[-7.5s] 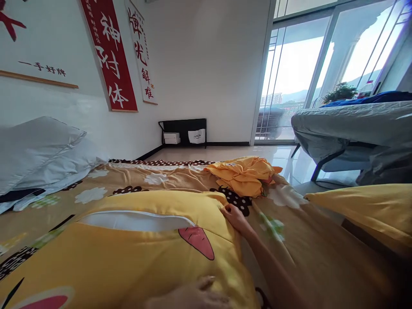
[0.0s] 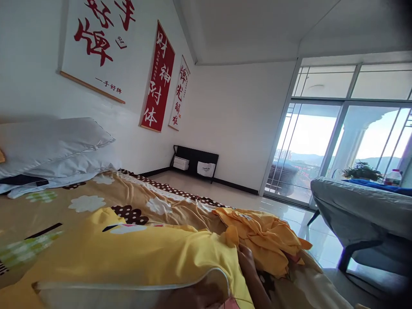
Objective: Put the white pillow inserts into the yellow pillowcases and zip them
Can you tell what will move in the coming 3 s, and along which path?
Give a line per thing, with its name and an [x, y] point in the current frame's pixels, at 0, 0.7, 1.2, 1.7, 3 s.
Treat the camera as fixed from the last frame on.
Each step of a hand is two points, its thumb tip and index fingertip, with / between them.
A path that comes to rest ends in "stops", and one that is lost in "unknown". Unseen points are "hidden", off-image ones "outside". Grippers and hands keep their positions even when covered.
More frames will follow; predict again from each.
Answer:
pillow in yellow cartoon pillowcase: [142, 266] [158, 269] [202, 280] outside outside
right hand: [230, 238]/[233, 247] [246, 234]/[241, 234] [290, 215]/[277, 212] [321, 197]/[307, 206] [314, 170]/[307, 187]

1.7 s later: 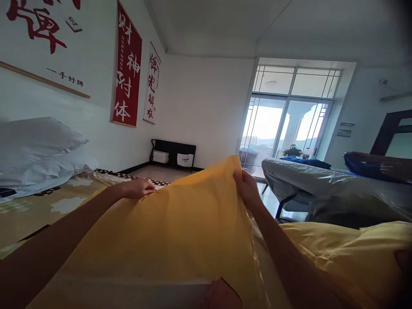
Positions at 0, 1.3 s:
pillow in yellow cartoon pillowcase: [164, 245] [156, 230]
left hand: [159, 189]/[151, 191] [229, 147]/[222, 154]
right hand: [232, 170]/[231, 176] [220, 158]/[223, 166]

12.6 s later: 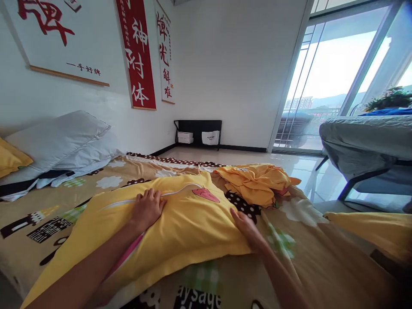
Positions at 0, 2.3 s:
pillow in yellow cartoon pillowcase: [158, 230] [168, 209]
left hand: [165, 201]/[159, 199] [190, 232]/[183, 237]

